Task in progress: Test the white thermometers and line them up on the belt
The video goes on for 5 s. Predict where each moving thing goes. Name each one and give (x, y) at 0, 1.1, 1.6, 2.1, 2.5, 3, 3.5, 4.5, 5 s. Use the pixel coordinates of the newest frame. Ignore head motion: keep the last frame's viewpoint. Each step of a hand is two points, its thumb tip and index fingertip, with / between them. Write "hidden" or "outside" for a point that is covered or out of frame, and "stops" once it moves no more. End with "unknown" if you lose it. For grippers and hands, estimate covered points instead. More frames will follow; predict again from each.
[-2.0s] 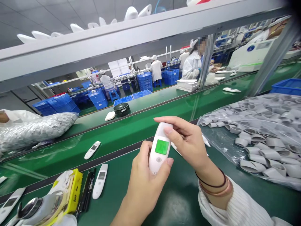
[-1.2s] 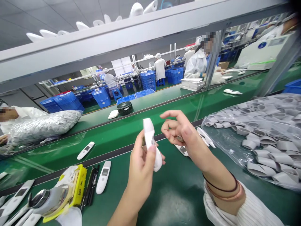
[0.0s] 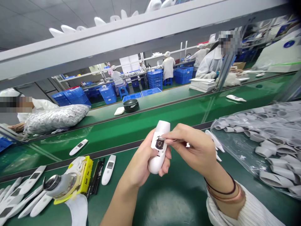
white thermometer: (159, 147) (156, 140) (165, 143) (162, 144) (146, 134) (131, 137) stops
white thermometer: (189, 150) (189, 150) (189, 150) (189, 150) (189, 150) (191, 150) (175, 144) (171, 148) (170, 146)
white probe cap: hidden hidden hidden hidden hidden hidden (222, 126) (177, 128) (174, 128)
thin metal pick: (163, 139) hidden hidden hidden (231, 145) hidden hidden hidden hidden
left hand: (161, 148)/(167, 131) (161, 145)/(155, 122) (169, 150)/(165, 124) (165, 148)/(163, 125) (148, 135)/(145, 130) (181, 145)/(180, 139) (180, 143)/(177, 136) (180, 156)/(163, 124) (176, 152)/(168, 149)
right hand: (166, 137)/(162, 141) (153, 142)/(162, 139) (195, 131)/(195, 128) unknown

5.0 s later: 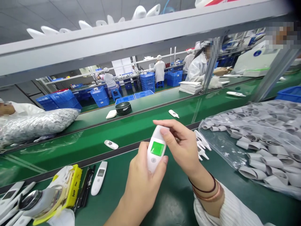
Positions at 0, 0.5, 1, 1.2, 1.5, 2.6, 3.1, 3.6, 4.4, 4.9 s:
white thermometer: (157, 149) (152, 143) (140, 145) (141, 143) (141, 146) (146, 144) (157, 146) (152, 153) (123, 132) (103, 139)
white thermometer: (174, 114) (174, 114) (174, 114) (174, 114) (174, 114) (174, 114) (174, 114) (174, 114) (174, 114) (134, 119)
white probe cap: (161, 131) (155, 127) (137, 126) (140, 127) (142, 128) (143, 129) (155, 132) (145, 132) hidden hidden
thin metal pick: hidden hidden (149, 141) (146, 143) (147, 141) hidden hidden (231, 139) hidden hidden
left hand: (164, 155)/(157, 152) (161, 149)/(156, 153) (136, 137)/(145, 138) (138, 138)/(142, 134) (138, 135)/(143, 144) (147, 155)/(139, 123) (158, 157)/(148, 127) (149, 158)/(140, 127) (127, 133)/(124, 130) (129, 131)/(129, 127)
right hand: (158, 127)/(151, 124) (170, 125)/(155, 119) (150, 139)/(157, 150) (148, 140)/(155, 152) (146, 142)/(143, 142) (133, 148)/(144, 140) (145, 151)/(153, 143) (225, 132)/(244, 141) unknown

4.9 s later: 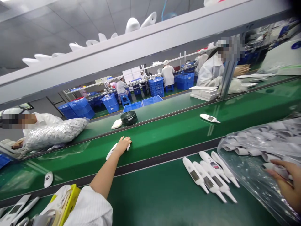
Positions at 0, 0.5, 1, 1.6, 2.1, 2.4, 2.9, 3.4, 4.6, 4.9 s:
white thermometer: (128, 146) (121, 170) outside (155, 214) (147, 219) (147, 221) (145, 222) (138, 225) (127, 214) (129, 205)
white probe cap: hidden hidden (201, 153) (181, 149) (168, 165) (168, 163) (169, 166) (163, 164) (153, 156) (150, 152)
left hand: (133, 146)/(133, 141) (140, 148)/(140, 145) (155, 200)/(159, 165) (165, 222)/(172, 184) (170, 214)/(144, 157) (170, 216)/(147, 157) (169, 199)/(159, 202) (165, 198)/(156, 201) (142, 194)/(152, 159) (142, 196)/(145, 152)

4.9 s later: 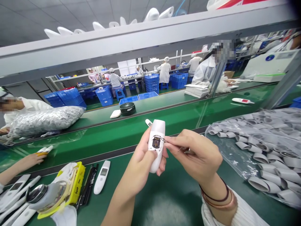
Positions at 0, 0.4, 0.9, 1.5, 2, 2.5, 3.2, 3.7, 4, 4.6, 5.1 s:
white thermometer: (156, 146) (154, 141) (151, 147) (158, 140) (155, 129) (114, 144) stops
white thermometer: (149, 122) (149, 122) (149, 122) (149, 122) (149, 122) (129, 125) (138, 125) hidden hidden (175, 150) (171, 153)
white probe cap: (159, 126) (156, 124) (162, 127) (161, 126) (148, 129) (140, 131) hidden hidden hidden hidden hidden
white probe cap: hidden hidden hidden hidden hidden (226, 134) (227, 122) (193, 121) (186, 124) (174, 131) (172, 132)
thin metal pick: (166, 141) (193, 141) (212, 142) (225, 142) (225, 143) hidden hidden hidden hidden hidden hidden
left hand: (158, 150)/(156, 124) (156, 147)/(150, 121) (161, 149)/(154, 123) (166, 147)/(158, 124) (149, 134)/(145, 131) (126, 128)/(122, 127) (131, 129)/(130, 126) (125, 130)/(127, 123) (152, 137)/(145, 124) (176, 157)/(161, 129) (176, 155)/(160, 129)
right hand: (167, 140)/(164, 143) (156, 142)/(159, 141) (177, 137)/(176, 128) (230, 140)/(225, 144) (223, 138)/(225, 143) (225, 133)/(231, 140) (224, 122)/(227, 120) (196, 116)/(190, 115) (186, 118)/(181, 114) (174, 127)/(170, 122) (169, 130)/(164, 125)

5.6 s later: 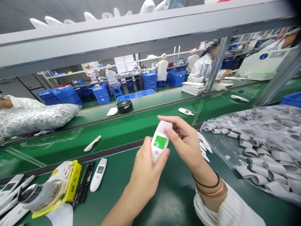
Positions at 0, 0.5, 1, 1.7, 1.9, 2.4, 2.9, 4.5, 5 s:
white thermometer: (160, 143) (158, 140) (143, 139) (145, 146) (148, 147) (146, 139) (155, 138) (130, 130) (124, 132)
white thermometer: (186, 111) (186, 111) (186, 111) (186, 111) (186, 111) (186, 111) (186, 111) (186, 111) (152, 108)
white probe cap: (165, 127) (164, 125) (141, 121) (152, 128) (155, 129) (147, 124) (155, 127) hidden hidden
thin metal pick: hidden hidden (154, 137) (154, 145) (153, 148) (153, 155) hidden hidden hidden
left hand: (167, 146)/(161, 152) (164, 144)/(151, 138) (142, 132)/(149, 134) (146, 137)/(152, 137) (149, 151)/(153, 126) (151, 146)/(143, 118) (155, 150)/(146, 121) (134, 131)/(131, 127) (141, 123)/(139, 121)
right hand: (163, 126)/(157, 119) (163, 127)/(158, 116) (156, 135)/(162, 147) (153, 139)/(145, 139) (155, 140)/(150, 144) (149, 145)/(149, 146) (147, 143)/(157, 139) unknown

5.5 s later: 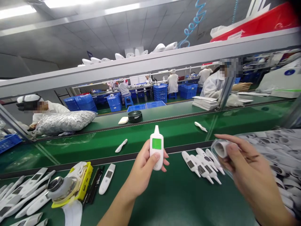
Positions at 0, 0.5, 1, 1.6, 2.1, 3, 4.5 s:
white thermometer: (157, 148) (166, 163) (165, 163) (166, 161) (165, 157) (150, 154) (157, 154)
white probe cap: (221, 148) (173, 146) (173, 142) (171, 144) (169, 142) (152, 136) (158, 140)
thin metal pick: hidden hidden (194, 157) hidden hidden (156, 153) hidden
left hand: (162, 150)/(164, 145) (176, 168)/(162, 140) (173, 166)/(163, 139) (173, 165)/(167, 153) (169, 162)/(161, 166) (151, 145)/(157, 150) (157, 163)/(149, 134)
right hand: (224, 139)/(216, 138) (172, 142)/(169, 137) (172, 140)/(168, 136) (170, 141)/(165, 136) (168, 143)/(163, 133) (157, 151)/(162, 162) (151, 159)/(157, 148)

